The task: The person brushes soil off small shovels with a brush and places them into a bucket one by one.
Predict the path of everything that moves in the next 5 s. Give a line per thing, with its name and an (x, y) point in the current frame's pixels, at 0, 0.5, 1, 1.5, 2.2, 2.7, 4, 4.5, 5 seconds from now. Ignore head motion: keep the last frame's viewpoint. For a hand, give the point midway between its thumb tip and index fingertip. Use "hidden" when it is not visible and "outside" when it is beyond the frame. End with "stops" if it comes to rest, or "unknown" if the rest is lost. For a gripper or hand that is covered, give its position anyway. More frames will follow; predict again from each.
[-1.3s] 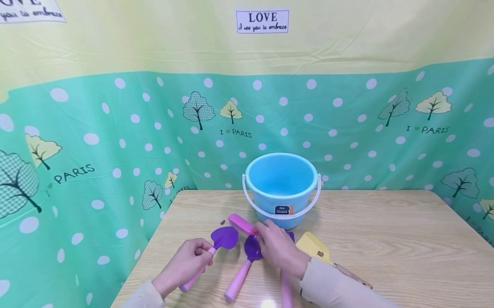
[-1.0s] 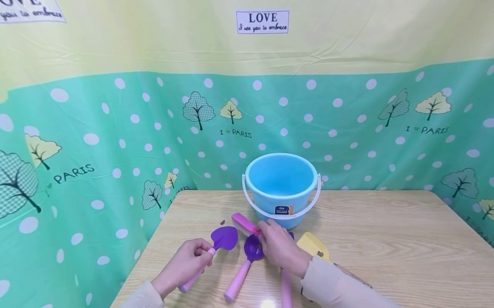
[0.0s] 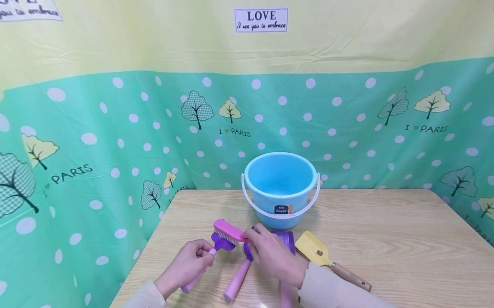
pink scrub brush: (233, 233) (241, 229) (248, 227) (234, 228) (243, 228) (252, 226) (275, 234) (284, 234) (293, 236)
pointed purple shovel with pink handle: (211, 254) (211, 254) (212, 254) (212, 252) (212, 251) (211, 249) (211, 235) (210, 214) (210, 195)
left hand: (211, 259) (211, 258) (211, 259) (212, 255) (212, 253) (211, 252) (211, 236) (209, 217) (210, 196)
right hand: (242, 244) (248, 240) (253, 237) (244, 240) (250, 239) (258, 237) (286, 243) (294, 242) (305, 246)

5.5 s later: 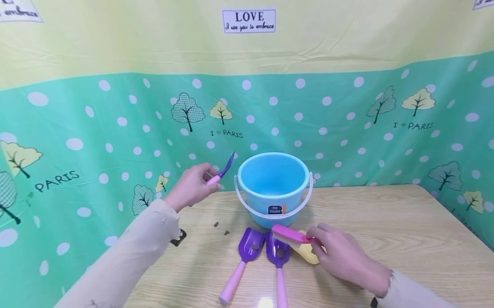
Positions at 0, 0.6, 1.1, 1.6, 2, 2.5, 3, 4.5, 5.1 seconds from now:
pointed purple shovel with pink handle: (214, 181) (242, 173) (258, 177) (269, 184) (270, 192) (271, 192) (272, 193) hidden hidden
left hand: (216, 183) (242, 173) (258, 179) (267, 184) (268, 187) (269, 189) (270, 187) (254, 211) (249, 235)

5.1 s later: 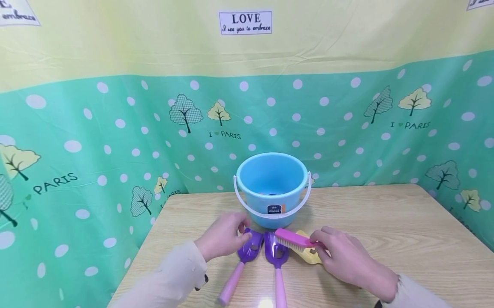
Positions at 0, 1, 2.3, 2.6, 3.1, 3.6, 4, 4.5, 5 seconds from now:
pink scrub brush: (296, 239) (296, 239) (295, 241) (294, 242) (287, 242) (278, 244) (261, 243) (245, 245) (240, 250)
square purple shovel with pink handle: (239, 269) (240, 269) (239, 269) (238, 269) (237, 268) (234, 268) (229, 269) (222, 269) (218, 269)
left hand: (247, 235) (241, 263) (238, 276) (237, 276) (236, 274) (234, 274) (230, 275) (222, 276) (219, 274)
right hand: (311, 249) (311, 249) (309, 252) (308, 252) (302, 253) (290, 254) (275, 252) (259, 254) (252, 259)

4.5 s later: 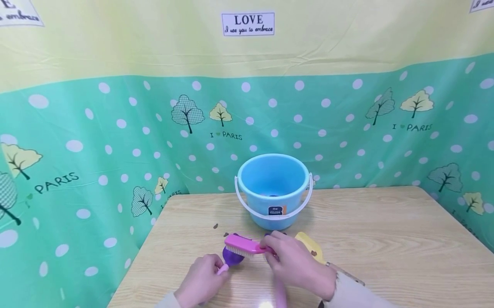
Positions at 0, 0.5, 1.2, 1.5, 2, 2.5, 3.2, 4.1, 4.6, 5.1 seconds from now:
pink scrub brush: (246, 246) (241, 251) (241, 245) (244, 240) (249, 236) (238, 244) (241, 249) (250, 239) (254, 233) (254, 232)
square purple shovel with pink handle: (222, 270) (219, 270) (214, 270) stops
left hand: (223, 277) (220, 275) (214, 276) (213, 278) (212, 281) (215, 279) stops
right hand: (260, 255) (253, 260) (252, 255) (254, 250) (256, 245) (251, 254) (253, 260) (259, 250) (263, 244) (264, 244)

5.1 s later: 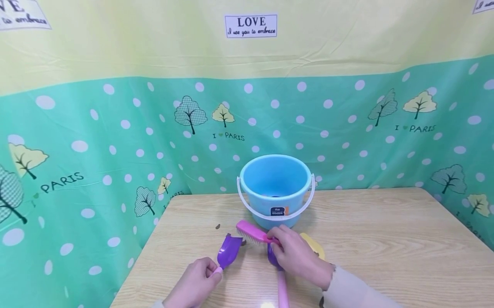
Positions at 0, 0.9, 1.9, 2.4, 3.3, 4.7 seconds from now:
pink scrub brush: (256, 233) (256, 231) (246, 239) (238, 243) (247, 239) (239, 242)
right hand: (267, 244) (267, 244) (258, 250) (250, 256) (257, 252) (251, 255)

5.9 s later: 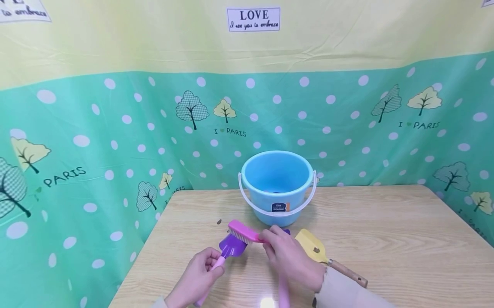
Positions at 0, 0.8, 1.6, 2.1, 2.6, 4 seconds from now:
pink scrub brush: (248, 233) (259, 226) (277, 232) (289, 234) (298, 233) (312, 233)
square purple shovel with pink handle: (218, 264) (217, 260) (211, 233) (216, 205) (235, 186) (270, 189)
left hand: (221, 267) (218, 264) (211, 233) (216, 205) (236, 188) (269, 182)
right hand: (257, 246) (269, 238) (290, 243) (303, 245) (314, 246) (328, 246)

